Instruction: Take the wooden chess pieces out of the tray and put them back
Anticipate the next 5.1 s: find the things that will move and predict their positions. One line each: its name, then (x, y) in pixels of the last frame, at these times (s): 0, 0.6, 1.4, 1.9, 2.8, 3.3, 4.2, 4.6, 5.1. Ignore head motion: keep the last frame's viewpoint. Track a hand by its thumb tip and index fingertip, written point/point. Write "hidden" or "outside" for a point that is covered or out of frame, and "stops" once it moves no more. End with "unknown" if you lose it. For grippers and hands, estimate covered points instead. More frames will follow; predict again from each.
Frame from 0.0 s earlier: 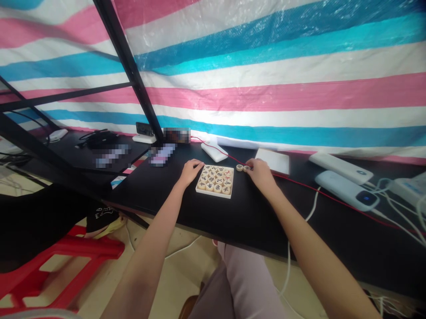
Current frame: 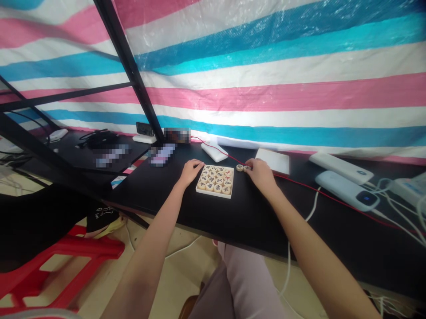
round wooden chess piece: hidden hidden hidden hidden (234, 173) (261, 171) (262, 172) (262, 173) hidden
right hand: (247, 168)/(245, 166) (229, 171)/(221, 164) (249, 168)/(247, 167) (253, 167)/(251, 170) (235, 175)/(236, 173) (262, 171)/(258, 171) (264, 173)/(264, 171) (264, 175)/(264, 171) (231, 177)/(228, 173)

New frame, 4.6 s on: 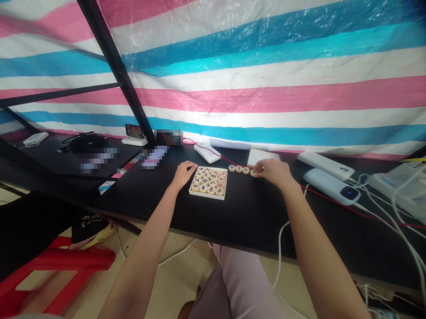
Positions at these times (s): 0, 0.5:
right hand: (256, 174)/(256, 171) (224, 178)/(221, 174)

